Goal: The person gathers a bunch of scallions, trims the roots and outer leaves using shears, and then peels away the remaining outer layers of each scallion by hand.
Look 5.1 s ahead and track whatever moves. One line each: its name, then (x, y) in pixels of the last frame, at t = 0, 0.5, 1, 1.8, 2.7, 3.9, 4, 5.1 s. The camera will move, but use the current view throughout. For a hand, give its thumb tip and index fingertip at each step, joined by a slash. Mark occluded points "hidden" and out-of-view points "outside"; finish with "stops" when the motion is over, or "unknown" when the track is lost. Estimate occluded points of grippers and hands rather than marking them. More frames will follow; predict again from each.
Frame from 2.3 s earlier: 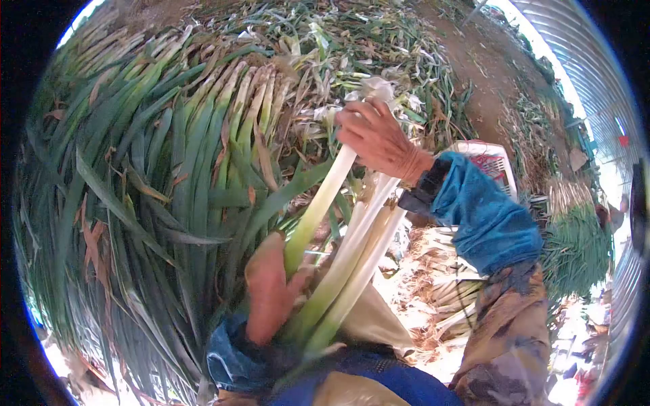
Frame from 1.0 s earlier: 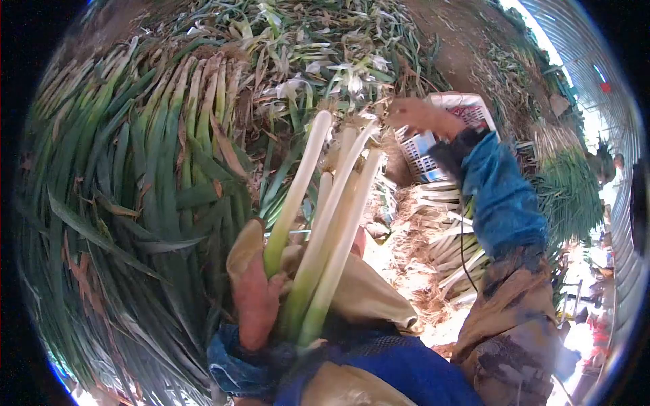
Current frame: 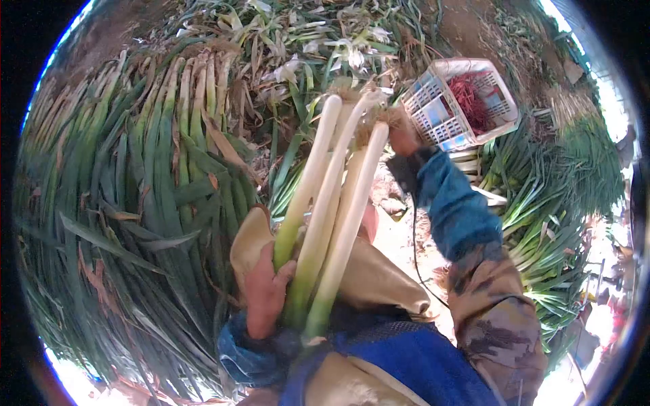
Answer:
bunch of peeled scallions: (315, 233) (315, 234) (314, 248) (322, 241) (317, 263) (320, 312) (321, 322) (600, 339)
left hand: (293, 265)/(283, 243) (285, 268)/(277, 244) (290, 272)/(283, 253) (307, 271)/(290, 257) (290, 278)/(277, 259) (335, 350)/(357, 320) (334, 360)/(359, 329) unknown
right hand: (370, 117)/(371, 111) (377, 73)/(367, 61) (349, 126)/(347, 107) (368, 135)/(382, 115) (313, 229)/(303, 225) (352, 298)/(351, 259) (362, 314)/(360, 275) (565, 357)/(592, 336)

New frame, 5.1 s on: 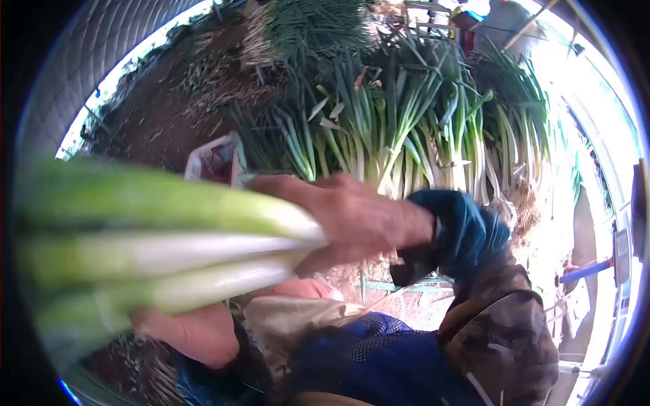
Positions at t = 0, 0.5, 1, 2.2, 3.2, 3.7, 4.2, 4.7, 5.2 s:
bunch of peeled scallions: (183, 249) (393, 139) (296, 209) hidden hidden hidden hidden hidden hidden
loose scallion leaves and peels: hidden hidden (210, 367) (212, 335) (207, 323) hidden hidden hidden hidden
thin scallion: hidden hidden hidden hidden hidden (173, 353) (193, 395) (199, 402) (201, 105)
left hand: (120, 293)/(135, 224) (284, 246)/(275, 229) (196, 377)/(197, 371) (202, 337)/(201, 335) (209, 337)/(206, 337) (177, 357)/(170, 351) outside/(194, 395) outside/(207, 405) (168, 379)/(166, 379)
right hand: (298, 261)/(263, 179) (407, 158)/(409, 150) (250, 194)/(246, 184) (219, 357)/(213, 353) (225, 365)/(219, 361) (208, 351)/(194, 336) (158, 311)/(154, 306) (180, 358)/(172, 357) (269, 126)/(272, 119)

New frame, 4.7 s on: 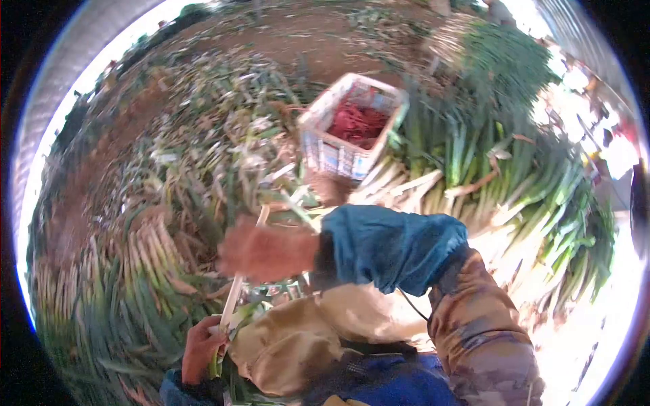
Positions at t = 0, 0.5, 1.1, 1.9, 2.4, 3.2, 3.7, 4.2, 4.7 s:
metal shears: (307, 274) (307, 274) (307, 274) (274, 203) (266, 210) (222, 306) (210, 299) (198, 291) (195, 275)
thin scallion: (225, 320) (494, 76) hidden hidden hidden hidden hidden hidden hidden
left hand: (222, 337)/(224, 324) (179, 253)/(172, 249) (159, 212)/(142, 197) (251, 357)/(236, 346) (229, 338)/(221, 327) (180, 350)/(183, 340) (172, 338)/(170, 326) (136, 293)/(135, 287) (165, 272)/(162, 269)
right hand: (252, 255)/(242, 247) (523, 146)/(522, 141) (382, 221)/(376, 203) (274, 241)/(277, 236) (259, 278)/(260, 259) (219, 374)/(203, 344) (199, 343)/(195, 324) (183, 310)/(188, 295) (182, 289)/(186, 278)

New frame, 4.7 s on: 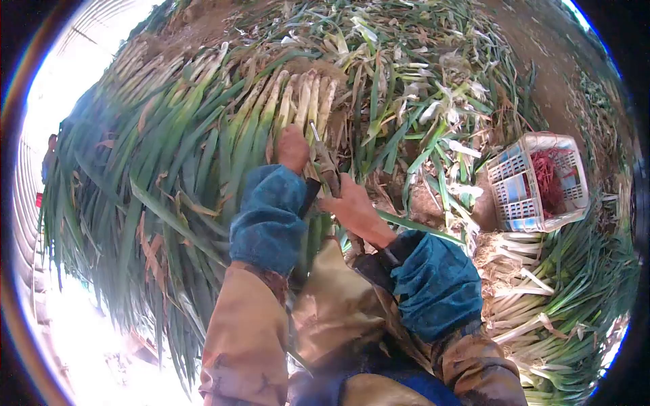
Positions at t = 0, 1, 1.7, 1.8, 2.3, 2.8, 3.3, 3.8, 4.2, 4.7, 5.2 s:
metal shears: (328, 173) (325, 219) (326, 227) (320, 217) (334, 231) (332, 225) (335, 213) (333, 224) (351, 208) (330, 235) (347, 240)
large leafy scallion: (299, 142) (289, 205) (296, 266) (295, 275) (288, 340) (349, 292) (355, 281) (363, 294) (342, 266) (373, 299) (422, 352)
large leafy scallion: hidden hidden hidden hidden hidden (283, 174) (299, 169) (278, 173) (276, 142) (128, 14) (265, 220)
left hand: (298, 143)/(296, 136) (293, 211)/(289, 202) (301, 266)/(284, 249) (300, 274)/(285, 256) (293, 336)/(284, 306) (305, 224)/(303, 212) (303, 172)/(298, 167) (285, 174)/(289, 168) (284, 145)/(281, 138) (142, 29)/(151, 15) (255, 231)/(255, 215)
right hand: (325, 200)/(337, 188) (333, 259)/(344, 241) (331, 251)/(342, 235) (328, 246)/(338, 230) (342, 262)/(354, 242) (343, 247)/(353, 229) (341, 245)/(354, 229) (341, 258)/(352, 241) (354, 238)/(363, 228) (342, 267)/(352, 262) (357, 273)/(365, 257)

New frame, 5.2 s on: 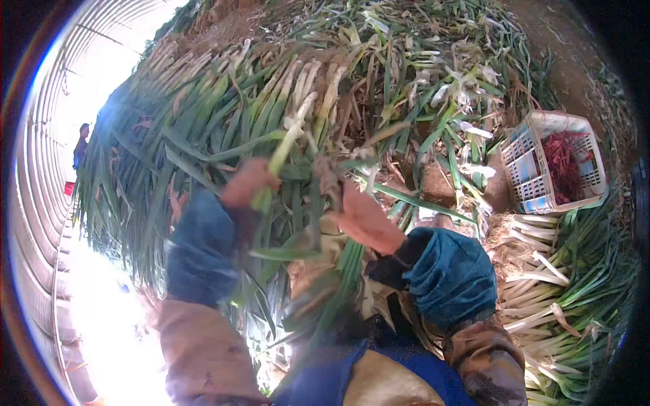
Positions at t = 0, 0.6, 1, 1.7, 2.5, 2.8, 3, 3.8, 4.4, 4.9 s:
metal shears: (329, 181) (313, 201) (316, 182) (305, 171) (312, 171) (332, 162) (321, 164) (330, 159) (319, 158) (312, 162)
large leafy scallion: (354, 246) (331, 252) (331, 252) (331, 252) (331, 252) (331, 252) (331, 252) (331, 252) hidden hidden
large leafy scallion: (271, 175) (281, 210) (282, 215) (301, 245) (316, 217) (329, 250) stops
left hand: (264, 185)/(266, 173) (286, 225)/(286, 210) (288, 232)/(286, 217) (309, 263)/(307, 249) (332, 222)/(322, 215) (307, 177)/(294, 165) (269, 148)/(259, 142) (295, 148)/(292, 138) (302, 133)/(284, 122) (283, 140)/(270, 133)
right hand: (339, 213)/(349, 200) (325, 230)/(336, 214) (324, 208)/(335, 195) (317, 203)/(328, 189) (324, 202)/(335, 188) (334, 190)/(348, 178) (325, 191)/(338, 177) (333, 186)/(347, 174) (324, 188)/(338, 177) (320, 197)/(331, 177)

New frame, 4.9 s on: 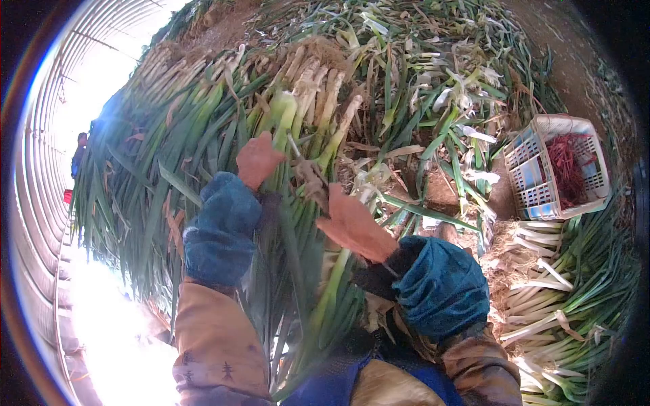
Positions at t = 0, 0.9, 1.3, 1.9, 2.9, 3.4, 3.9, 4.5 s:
metal shears: (314, 183) (324, 156) (315, 149) (309, 175) (309, 187) (300, 224) (305, 224) (323, 200)
large leafy scallion: (274, 142) (300, 126) (287, 145) (274, 186) (268, 213) (266, 224) (265, 229) (278, 230)
left hand: (282, 156)/(267, 148) (310, 132)/(296, 130) (290, 152)/(284, 146) (281, 195)/(268, 188) (274, 233)/(263, 223) (266, 237)/(259, 230) (262, 242)/(256, 234) (274, 245)/(266, 226)
right hand: (323, 220)/(334, 198) (330, 190)/(344, 176) (320, 177)/(333, 166) (315, 213)/(328, 195) (316, 217)/(329, 202) (318, 261)/(329, 242) (320, 258)/(333, 241) (331, 233)/(345, 220)

